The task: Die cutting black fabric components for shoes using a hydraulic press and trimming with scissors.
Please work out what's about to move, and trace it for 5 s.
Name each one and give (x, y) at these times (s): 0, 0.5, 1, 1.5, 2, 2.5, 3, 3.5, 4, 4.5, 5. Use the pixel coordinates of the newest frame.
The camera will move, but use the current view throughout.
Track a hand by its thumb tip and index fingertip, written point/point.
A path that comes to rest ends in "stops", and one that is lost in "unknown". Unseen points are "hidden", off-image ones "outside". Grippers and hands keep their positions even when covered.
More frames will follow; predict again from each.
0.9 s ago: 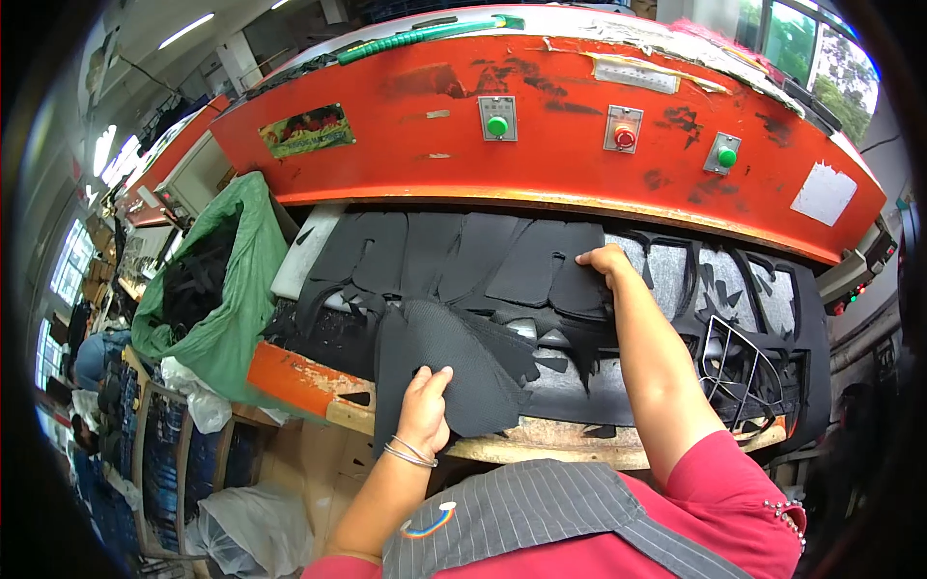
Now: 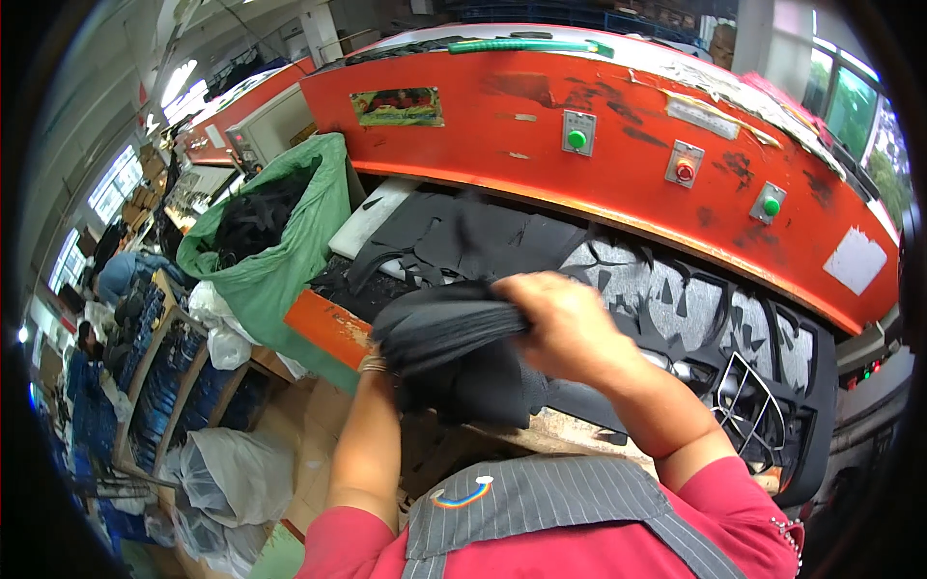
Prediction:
stack of black fabric shoe pieces: (475, 391) (480, 371) hidden hidden hidden hidden hidden hidden hidden hidden hidden
stack of black fabric shoe pieces: (446, 327) (354, 264) (420, 347) (456, 363) stops
stack of black fabric shoe pieces: (514, 246) (514, 246) (514, 246) (514, 246) (536, 183) (318, 184) (265, 218) (278, 196) (297, 213) (279, 263) (327, 303)
stack of black fabric shoe pieces: (427, 232) (427, 232) (427, 232) (427, 232) (427, 232) (427, 232) (396, 211) (407, 205) (337, 204) (318, 254) hidden
left hand: (438, 328)/(418, 304) (436, 335)/(419, 320) (352, 353)/(361, 346) (432, 241)/(442, 223) (501, 225)/(505, 225) (293, 209)/(305, 196) (263, 249)/(253, 234) (307, 244)/(306, 224) (329, 222)/(333, 203) (247, 289)/(245, 255) (281, 311)/(272, 281)
right hand: (517, 326)/(508, 289) (371, 265)/(378, 207) (428, 299)/(445, 276) (542, 210)/(531, 230) (533, 219)/(525, 226) (483, 202)/(508, 181) (446, 209)/(458, 208) (435, 220)/(459, 220) (360, 222)/(354, 205) (311, 273)/(289, 258) (350, 298)/(332, 256)

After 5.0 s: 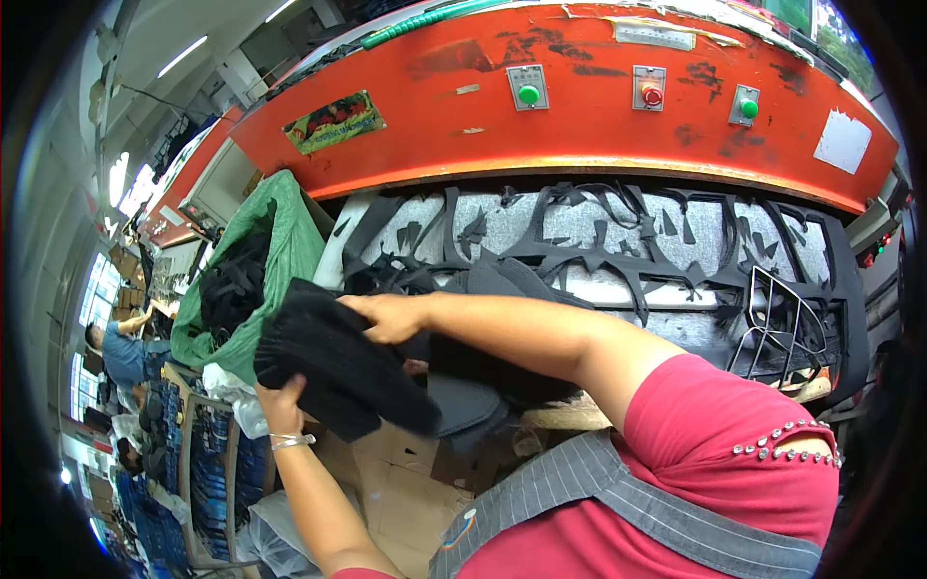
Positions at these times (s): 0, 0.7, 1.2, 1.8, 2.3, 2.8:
stack of black fabric shoe pieces: hidden (513, 471) (513, 471) (567, 503) outside hidden
stack of black fabric shoe pieces: (340, 362) (285, 410) (490, 316) (514, 320) (415, 435) outside
left hand: (300, 375)/(281, 348) (234, 455)/(220, 420) (427, 324)/(407, 315) (487, 372)/(484, 359) (425, 570)/(395, 514) unknown
right hand: (362, 339)/(330, 304) (383, 268)/(384, 260) (550, 262)/(557, 265) (584, 327)/(568, 328) (501, 441)/(481, 432) unknown

